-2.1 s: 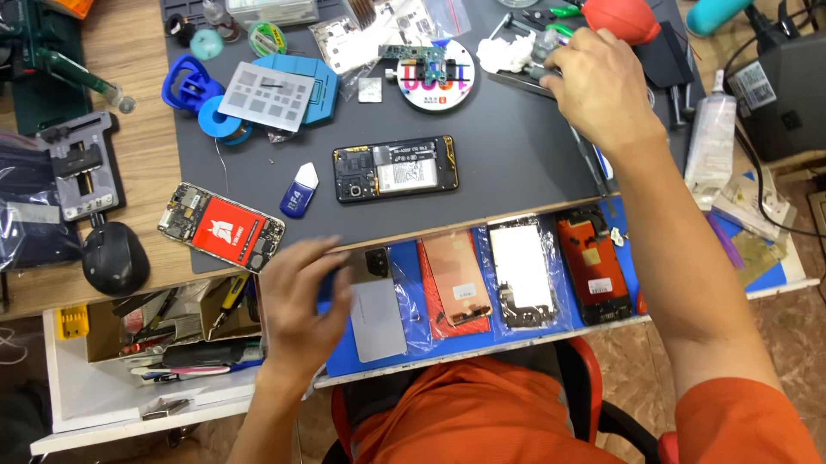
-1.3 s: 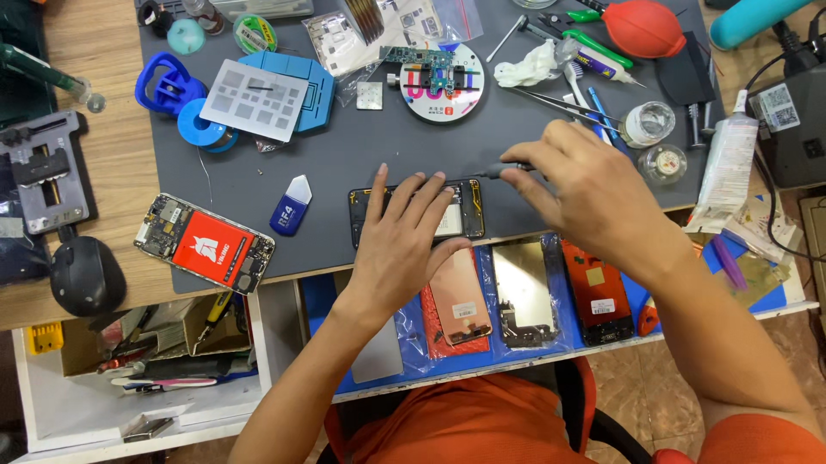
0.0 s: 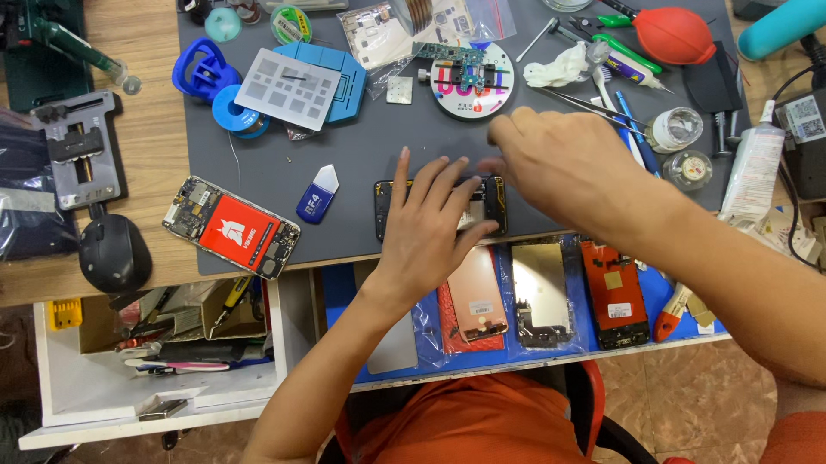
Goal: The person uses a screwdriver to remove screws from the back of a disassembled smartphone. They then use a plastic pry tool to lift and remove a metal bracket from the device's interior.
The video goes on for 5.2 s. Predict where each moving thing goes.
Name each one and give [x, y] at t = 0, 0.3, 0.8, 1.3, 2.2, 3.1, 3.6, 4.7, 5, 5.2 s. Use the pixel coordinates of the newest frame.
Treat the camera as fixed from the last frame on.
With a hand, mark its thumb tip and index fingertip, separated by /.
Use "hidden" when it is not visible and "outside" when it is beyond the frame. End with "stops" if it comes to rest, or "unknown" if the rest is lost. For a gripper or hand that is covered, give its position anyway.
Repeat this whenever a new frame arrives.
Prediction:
gray precision screwdriver: hidden [499, 167] [512, 159] [534, 159] hidden hidden [512, 169] [533, 165] [526, 167] [521, 166]
left hand: [498, 220]/[476, 179] [492, 179]/[482, 172] [497, 175]/[482, 174] [485, 174]/[486, 171] [479, 181]/[474, 181] [479, 183]/[482, 180] [474, 201]/[480, 181] [494, 186]/[493, 167] [501, 183]/[497, 172] [507, 175]/[498, 173]
right hand: [483, 162]/[518, 147] [524, 173]/[484, 150] [499, 176]/[526, 135] [531, 170]/[538, 149] [551, 169]/[518, 169] [552, 163]/[535, 168] [519, 170]/[517, 150] [533, 176]/[542, 154] [519, 191]/[531, 153] [528, 172]/[514, 145]

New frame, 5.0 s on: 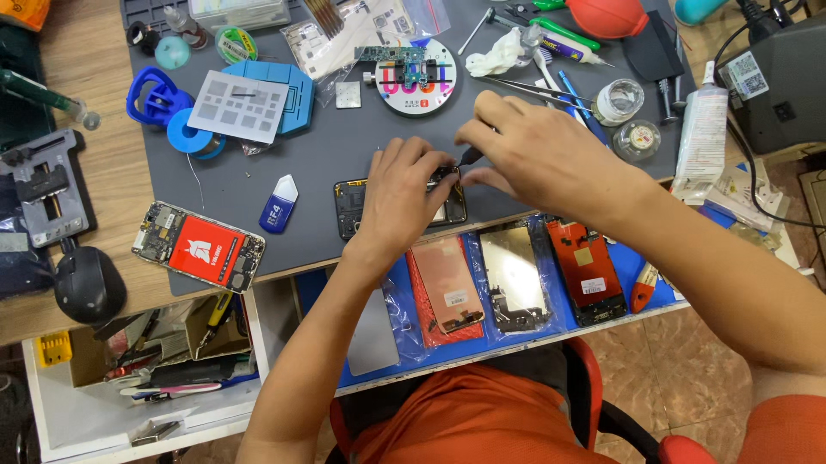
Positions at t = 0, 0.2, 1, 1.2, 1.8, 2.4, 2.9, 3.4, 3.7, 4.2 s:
gray precision screwdriver: [470, 156] [465, 156] [509, 138] [504, 143] [503, 149] [482, 158] [468, 157] [457, 155] [451, 153] [492, 149]
left hand: [454, 176]/[449, 165] [459, 167]/[450, 166] [439, 170]/[443, 172] [444, 178]/[447, 174] [447, 171]/[452, 164] [399, 140]/[402, 139] [434, 183]/[434, 169] [433, 178]/[429, 179] [437, 179]/[440, 169] [441, 168]/[432, 179]
right hand: [467, 181]/[472, 143] [473, 161]/[454, 137] [505, 146]/[512, 127] [500, 155]/[511, 130] [505, 152]/[513, 140] [474, 164]/[477, 151] [465, 162]/[471, 148] [436, 163]/[461, 142] [451, 157]/[470, 141] [488, 160]/[493, 137]

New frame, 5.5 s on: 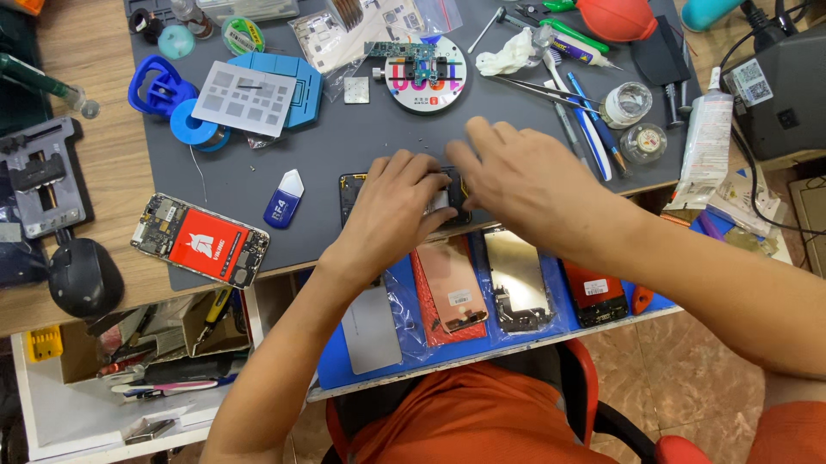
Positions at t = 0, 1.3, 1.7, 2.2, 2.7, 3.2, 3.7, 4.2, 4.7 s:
gray precision screwdriver: hidden [480, 169] [477, 172] [511, 157] [501, 180] [499, 170] [491, 166] [489, 167] [476, 170]
left hand: [453, 212]/[441, 188] [473, 186]/[458, 179] [459, 180]/[454, 178] [449, 180]/[448, 183] [456, 187]/[456, 175] [449, 186]/[450, 176] stops
right hand: [467, 199]/[475, 166] [470, 191]/[478, 151] [483, 182]/[490, 164] [505, 174]/[533, 148] [495, 188]/[506, 171] [491, 177]/[502, 163] [483, 174]/[492, 161] [483, 175]/[491, 163] [477, 170]/[480, 154]

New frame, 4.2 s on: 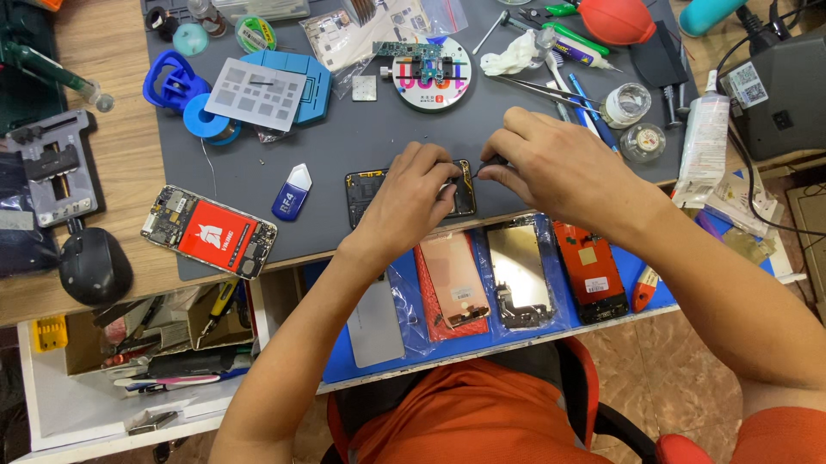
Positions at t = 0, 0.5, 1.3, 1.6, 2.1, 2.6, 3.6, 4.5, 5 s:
gray precision screwdriver: [493, 162] [480, 165] [483, 162] [512, 161] [510, 163] hidden hidden hidden [481, 180]
left hand: [450, 189]/[454, 177] [450, 187]/[454, 178] [455, 186]/[457, 173] [460, 178]/[462, 182] [454, 181]/[454, 180] [460, 181]/[461, 175] [431, 157]/[437, 143] [453, 221]/[444, 173] [459, 219]/[445, 178]
right hand: [487, 170]/[495, 158] [482, 165]/[485, 150] [487, 161]/[499, 159] [525, 165]/[521, 158] [511, 176]/[528, 157] [491, 185]/[500, 179] [480, 185]/[500, 173] [480, 185]/[473, 164] [476, 207]/[472, 157]

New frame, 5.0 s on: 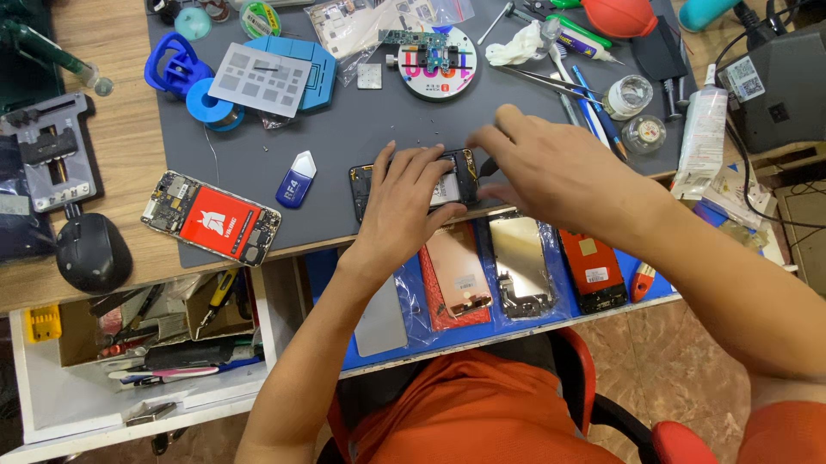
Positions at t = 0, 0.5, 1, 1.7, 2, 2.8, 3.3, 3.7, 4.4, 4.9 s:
gray precision screwdriver: [488, 168] [500, 147] [492, 161] hidden hidden hidden hidden [535, 156] [534, 180] [531, 182]
left hand: [463, 208]/[450, 167] [462, 206]/[452, 165] [466, 199]/[453, 159] [464, 198]/[452, 164] [465, 199]/[453, 163] [466, 200]/[453, 165] [465, 200]/[454, 166] [457, 185]/[468, 165] [451, 191]/[480, 163] [452, 188]/[474, 168]
right hand: [482, 194]/[478, 145] [497, 160]/[499, 143] [483, 173]/[490, 157] [484, 164]/[473, 160] [466, 168]/[487, 156] [485, 171]/[457, 149] [481, 162]/[495, 147] [525, 155]/[533, 150] [526, 177]/[527, 170] [523, 179]/[525, 172]

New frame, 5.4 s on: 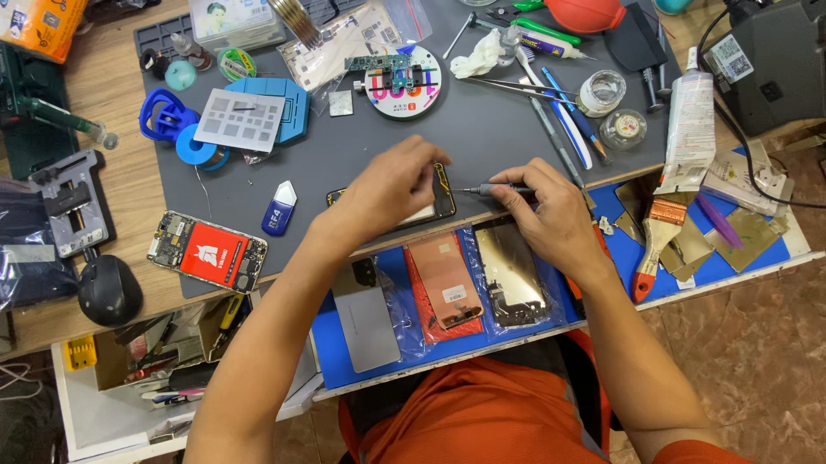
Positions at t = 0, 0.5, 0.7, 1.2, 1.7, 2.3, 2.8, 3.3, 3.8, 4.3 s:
left hand: [427, 180]/[444, 162] [395, 150]/[411, 132] [426, 172]/[430, 161] [444, 196]/[463, 176] [446, 198]/[466, 180] [406, 144]/[425, 127] [430, 202]/[436, 191] [441, 220]/[437, 204] stops
right hand: [494, 185]/[493, 181] [490, 186]/[493, 181] [491, 184]/[494, 181] [494, 185]/[498, 182] [500, 189]/[505, 184] [500, 186]/[502, 180] [483, 198]/[488, 192] [459, 200]/[467, 200] [468, 195]/[472, 194] [458, 204]/[462, 195]

